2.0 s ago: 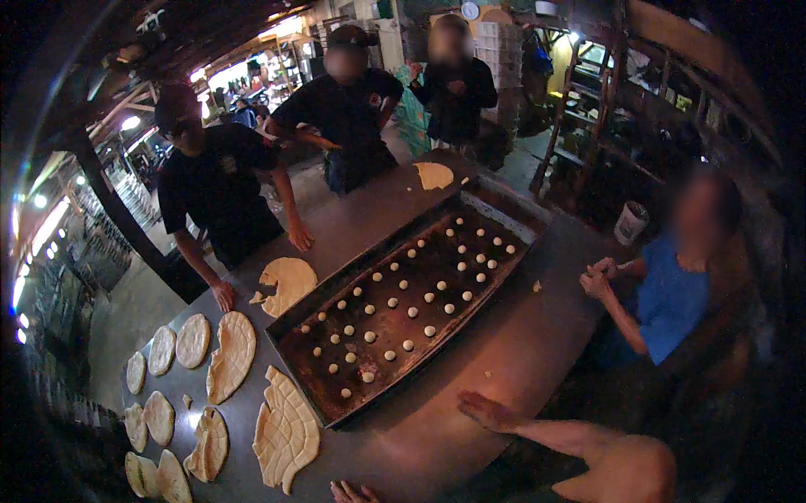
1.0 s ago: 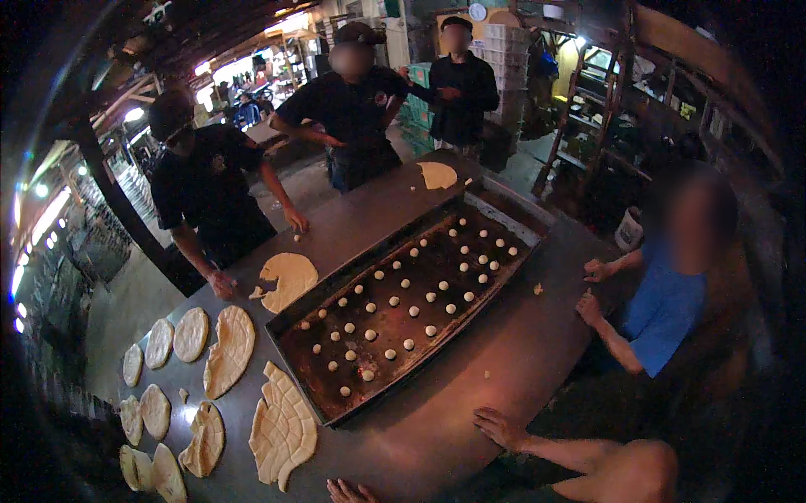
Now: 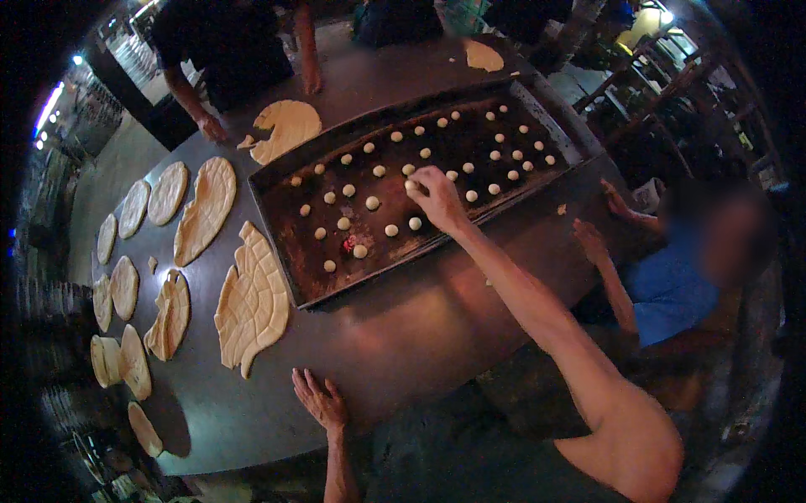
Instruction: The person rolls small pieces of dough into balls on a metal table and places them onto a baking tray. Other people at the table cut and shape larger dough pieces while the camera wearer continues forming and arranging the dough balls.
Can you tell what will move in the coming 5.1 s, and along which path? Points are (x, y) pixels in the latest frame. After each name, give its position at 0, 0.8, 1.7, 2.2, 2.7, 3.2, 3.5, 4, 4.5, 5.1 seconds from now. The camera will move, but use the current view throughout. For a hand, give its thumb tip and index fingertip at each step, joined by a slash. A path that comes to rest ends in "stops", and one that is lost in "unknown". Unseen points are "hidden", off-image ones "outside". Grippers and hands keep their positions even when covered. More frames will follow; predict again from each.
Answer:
small dough ball: (411, 185) (391, 200) stops
torn piece of dough: hidden hidden hidden (232, 289) (227, 281) (105, 323) (133, 303) (363, 359) (358, 353) (392, 348)
crumpled dough scrap: hidden hidden hidden hidden hidden hidden hidden hidden (343, 338) (326, 314)
left hand: (326, 381)/(305, 370) (324, 380)/(304, 368) (248, 360)/(233, 360) (237, 285)/(224, 279) (225, 274)/(223, 280) (101, 310)/(109, 312) (127, 319)/(142, 314) (345, 357)/(350, 351) (327, 342)/(332, 336) (363, 337)/(350, 321)
right hand: (410, 188)/(411, 176) (479, 293)/(482, 278) (413, 331)/(411, 306) (413, 334)/(411, 310) (416, 336)/(412, 312) (416, 333)/(410, 312) (402, 333)/(398, 310) (370, 356)/(365, 343) (366, 365)/(359, 343) (401, 357)/(389, 343)

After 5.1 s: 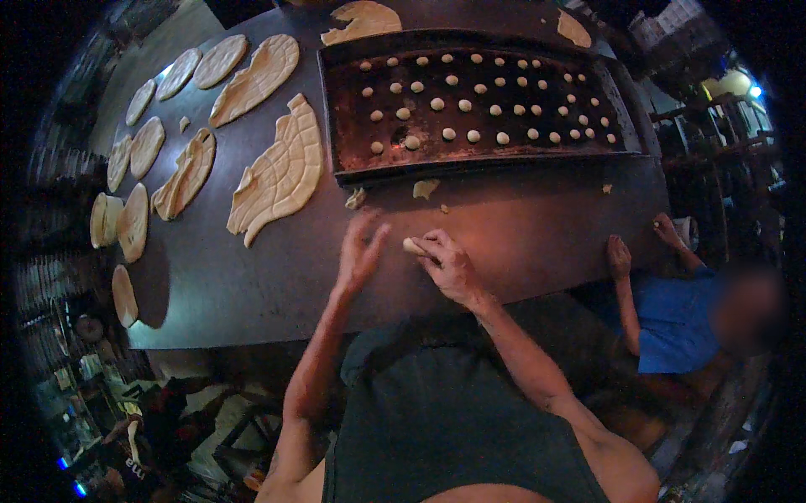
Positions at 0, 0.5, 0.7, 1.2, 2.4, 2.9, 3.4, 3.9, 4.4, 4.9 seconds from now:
torn piece of dough: (414, 246) (414, 257) (414, 264) hidden hidden hidden hidden hidden hidden hidden
left hand: (387, 228)/(377, 210) (418, 263)/(416, 255) (415, 268)/(412, 266) (407, 281)/(405, 284) (361, 290)/(355, 272) (365, 281)/(358, 252) (363, 260)/(356, 238) (381, 266)/(377, 240) (377, 262)/(376, 235) (385, 259)/(388, 235)
right hand: (421, 259)/(413, 240) (421, 270)/(414, 252) (421, 276)/(413, 260) (413, 287)/(408, 278) (440, 279)/(440, 265) (431, 265)/(435, 239) (462, 250)/(465, 229) (470, 242)/(467, 221) (480, 257)/(475, 237) (479, 258)/(474, 238)

